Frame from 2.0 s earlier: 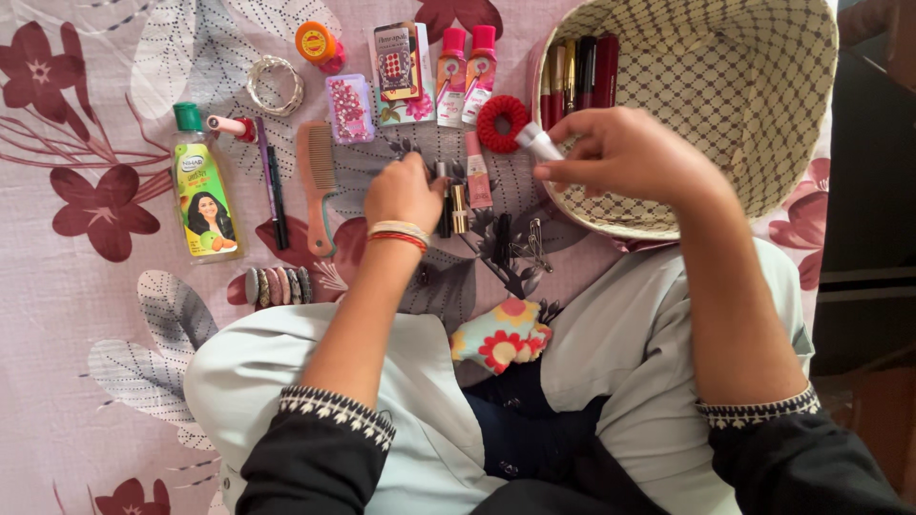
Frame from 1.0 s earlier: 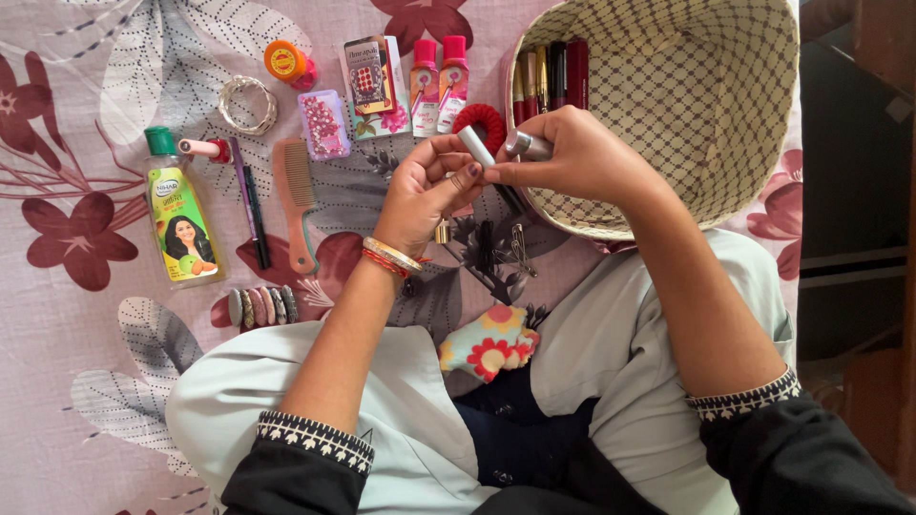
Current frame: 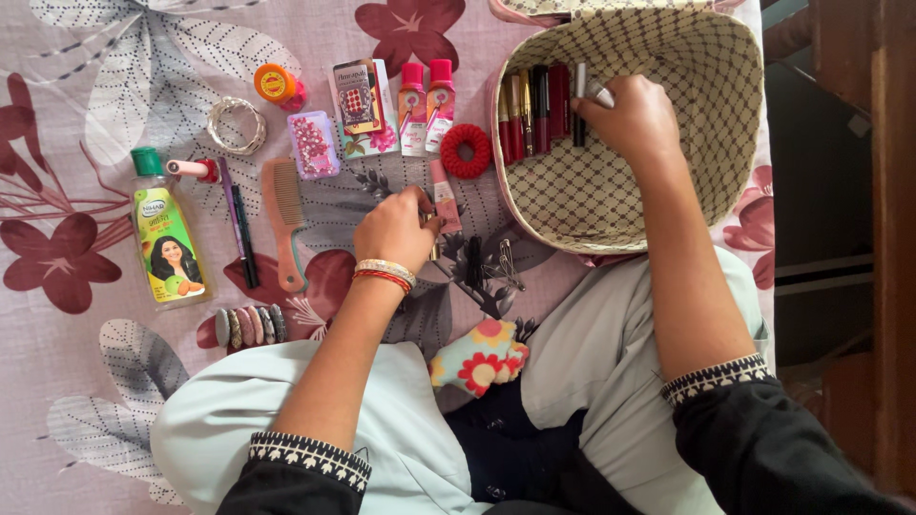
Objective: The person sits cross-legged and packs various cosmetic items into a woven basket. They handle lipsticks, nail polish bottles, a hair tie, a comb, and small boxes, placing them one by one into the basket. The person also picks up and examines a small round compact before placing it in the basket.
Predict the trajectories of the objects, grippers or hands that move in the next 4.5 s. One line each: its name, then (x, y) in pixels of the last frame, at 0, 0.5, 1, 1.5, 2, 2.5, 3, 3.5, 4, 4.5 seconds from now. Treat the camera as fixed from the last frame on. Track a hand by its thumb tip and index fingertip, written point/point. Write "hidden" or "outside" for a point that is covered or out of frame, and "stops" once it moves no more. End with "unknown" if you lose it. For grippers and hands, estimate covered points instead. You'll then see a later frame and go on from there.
small silver tube with white cap: (601, 96) (594, 91) (592, 81) (586, 83) (586, 88) (581, 92) (573, 98) stops
gold lipstick: (431, 237) (431, 237) (431, 237) (440, 235) (439, 235) (441, 210) (417, 213) hidden hidden hidden
pale pink lip balm tube: (444, 196) (444, 196) (444, 196) (444, 196) (444, 196) (444, 196) (444, 196) (426, 195) (450, 158) (522, 135)
left hand: (439, 222)/(423, 212) (438, 221)/(423, 213) (440, 221)/(421, 213) (446, 219)/(416, 219) (447, 224)/(419, 225) (435, 187)/(428, 193) (433, 210)/(409, 199) (438, 214)/(422, 216) (446, 185)/(448, 193) (471, 189)/(466, 204)
right hand: (576, 104)/(602, 108) (570, 100)/(592, 100) (591, 86)/(603, 68) (591, 90)/(598, 62) (595, 84)/(598, 58) (558, 84)/(576, 55) (494, 136)/(502, 111) (492, 139)/(500, 115) (470, 154)/(476, 134) (533, 112)/(519, 112)

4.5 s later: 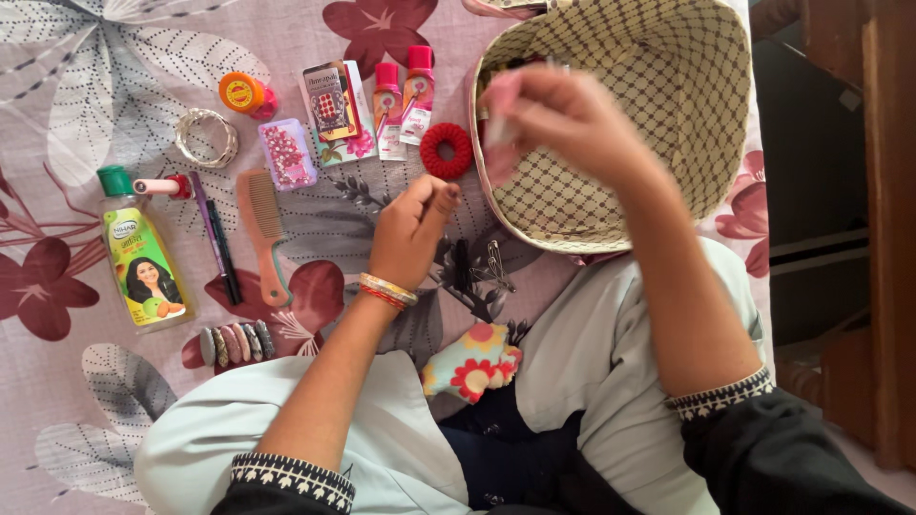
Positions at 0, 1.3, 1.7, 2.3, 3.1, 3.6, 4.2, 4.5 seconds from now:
pale pink lip balm tube: (499, 132) (581, 90) stops
small bottle with pink cap: (388, 112) hidden (385, 93) (404, 150) (451, 175) (455, 160) (540, 105) (634, 86)
small bottle with pink cap: (417, 94) (417, 94) (404, 89) (410, 139) (453, 171) (457, 155) (555, 96) (643, 83)
left hand: (453, 188)/(450, 202) (377, 77)/(354, 68) (402, 112)/(359, 96) (410, 168)/(381, 137) (465, 195)/(433, 125) (455, 192)/(428, 140) (494, 197)/(456, 130) (484, 186)/(456, 129)
right hand: (510, 107)/(498, 107) (601, 70)/(610, 49) (596, 66)/(609, 43) (545, 59)/(549, 55) (466, 137)/(458, 107) (438, 178)/(435, 118) (557, 109)/(543, 99) (634, 70)/(647, 48)

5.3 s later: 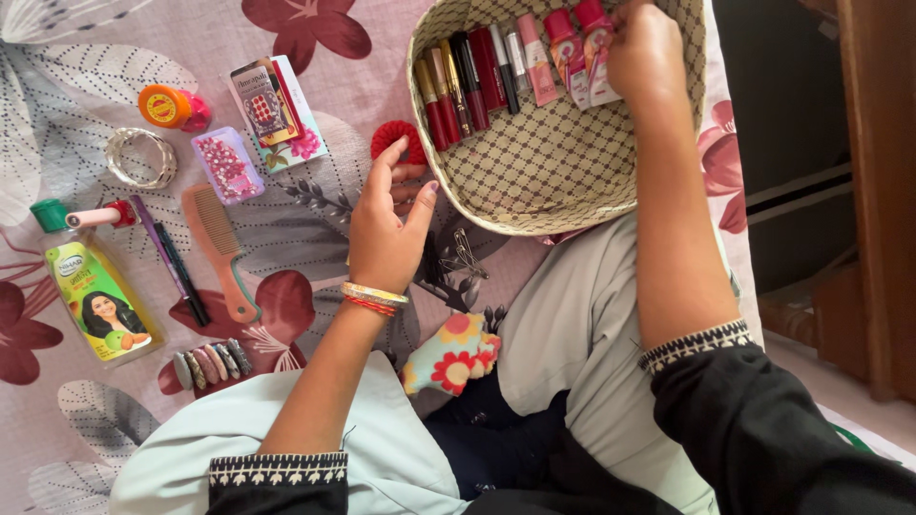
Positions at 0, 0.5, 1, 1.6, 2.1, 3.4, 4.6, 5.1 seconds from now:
small bottle with pink cap: (570, 60) (558, 63) (561, 63) (563, 67) (556, 53) (530, 66) stops
small bottle with pink cap: (598, 51) (586, 59) (588, 50) (588, 55) (581, 33) (557, 65) stops
flat white floral box: (283, 127) (283, 127) (283, 127) (283, 127) (283, 127) (283, 127) (301, 124) (297, 109)
small card of red bindis: (261, 106) (261, 106) (261, 106) (261, 106) (261, 106) (261, 106) (291, 125) (306, 122)
left hand: (432, 187)/(403, 141) (431, 189)/(402, 146) (435, 192)/(406, 147) (434, 197)/(405, 150) (434, 200)/(406, 153) (402, 189)/(376, 162) (302, 135)/(243, 100) (315, 139)/(279, 116)
right hand: (618, 35)/(615, 19) (602, 46)/(607, 21) (554, 91)/(614, 28) (571, 66)/(605, 22) (554, 64)/(585, 45) (527, 423)/(484, 447) (615, 12)/outside (533, 20)/(510, 23)

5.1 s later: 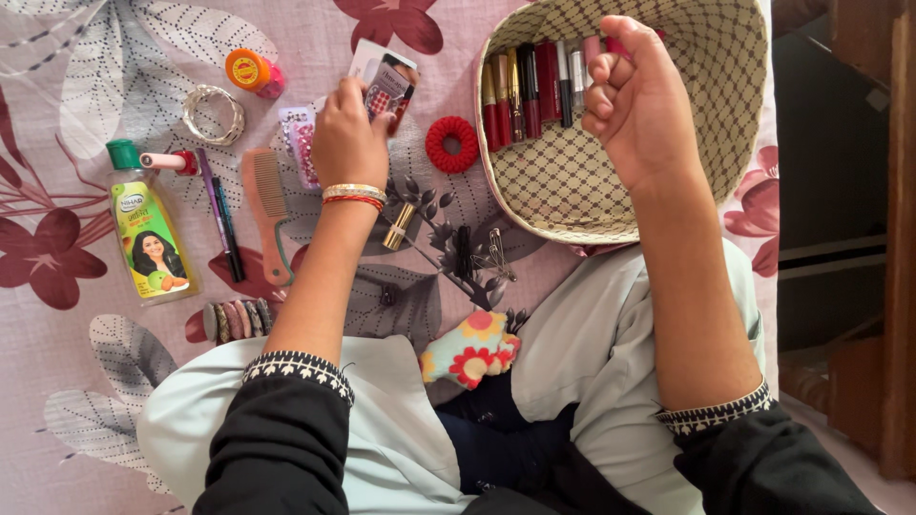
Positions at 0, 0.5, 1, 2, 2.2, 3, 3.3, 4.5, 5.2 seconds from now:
flat white floral box: (381, 83) (401, 95) (377, 63) (354, 61) (350, 93) (594, 129) (571, 169) (546, 183) (540, 187)
red and gold bindi packet with a woman's face: (360, 74) (360, 74) (360, 74) (360, 74) (360, 74) (360, 74) (360, 74) (316, 90) (436, 116)
small card of red bindis: (384, 97) hidden hidden hidden hidden (356, 146) stops
left hand: (388, 115)/(361, 89) (401, 116)/(401, 121) (384, 83)/(355, 80) (346, 118)/(302, 34) (349, 145)/(287, 57) (477, 169)/(512, 116) (407, 151)/(401, 107) (328, 116)/(325, 98) (406, 124)/(402, 117)
right hand: (631, 27)/(606, 28) (513, 90)/(506, 52) (503, 122)/(500, 95) (500, 117)/(507, 59) (501, 116)/(508, 59) (643, 117)/(628, 82) (602, 158)/(600, 127) (564, 164)/(596, 155) (504, 121)/(492, 63)

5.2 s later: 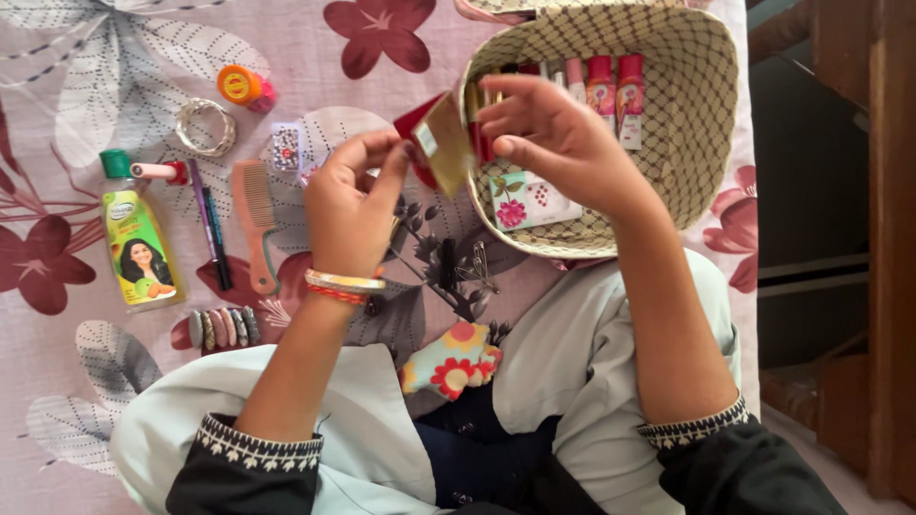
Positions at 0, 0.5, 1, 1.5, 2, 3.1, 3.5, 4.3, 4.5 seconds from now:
red and gold bindi packet with a woman's face: (437, 142) (565, 180) (532, 201) (527, 204) (535, 207) (556, 209) stops
small card of red bindis: (358, 166) (358, 166) (358, 166) (358, 181) (374, 171) (553, 205) (542, 207) stops
lilac plastic box with pink beads: (351, 198) (351, 198) (351, 198) (351, 198) (351, 198) (351, 198) (349, 201) (463, 166) (498, 187)
left hand: (408, 146)/(404, 139) (370, 189)/(336, 157) (372, 184)/(311, 129) (371, 187)/(334, 164) (381, 163)/(363, 156) (348, 188)/(326, 168) (350, 204)/(314, 181) (481, 195)/(434, 126) (509, 216)/(479, 141)
right hand: (502, 147)/(493, 92) (566, 174)/(563, 159) (547, 243)/(545, 210) (531, 207)/(534, 182) (541, 200)/(534, 187) (572, 204)/(581, 189) (560, 209)/(574, 190) (515, 173)/(506, 141) (514, 189)/(503, 150)

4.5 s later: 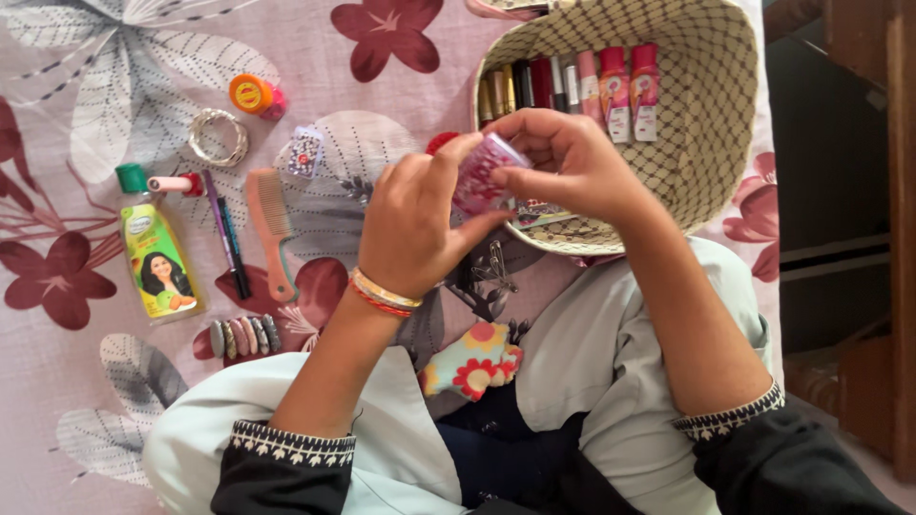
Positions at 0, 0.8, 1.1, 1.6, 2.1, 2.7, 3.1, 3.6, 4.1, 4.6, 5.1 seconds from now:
lilac plastic box with pink beads: (488, 177) (619, 197) (619, 197) (624, 202) (624, 202) (624, 202) (624, 202) (624, 202) (624, 202) (624, 202) hidden
small card of dark dotted bindis: (303, 152) (308, 142) (335, 142) (533, 195) (645, 149) (628, 171) (621, 190) (618, 193) (618, 193) hidden hidden
red scrunchie hair tie: (444, 145) (444, 145) (444, 145) (444, 145) (444, 145) (444, 145) (444, 145) (437, 168) (485, 166) (514, 195) (499, 98)
left hand: (502, 206)/(465, 130) (320, 170)/(286, 155) (351, 151)/(317, 132) (524, 226)/(525, 170) (506, 209)/(507, 153) (498, 208)/(501, 153) (457, 191)/(447, 154) (434, 202)/(436, 182) (463, 183)/(467, 162) (501, 213)/(499, 183) (412, 193)/(381, 169)
right hand: (506, 177)/(493, 138) (625, 185)/(618, 161) (626, 185)/(623, 159) (559, 171)/(543, 148) (655, 150)/(659, 145) (626, 175)/(631, 141) (624, 186)/(613, 164) (615, 152)/(614, 125) (565, 139)/(554, 109) (541, 213)/(532, 187) (503, 134)/(508, 103)

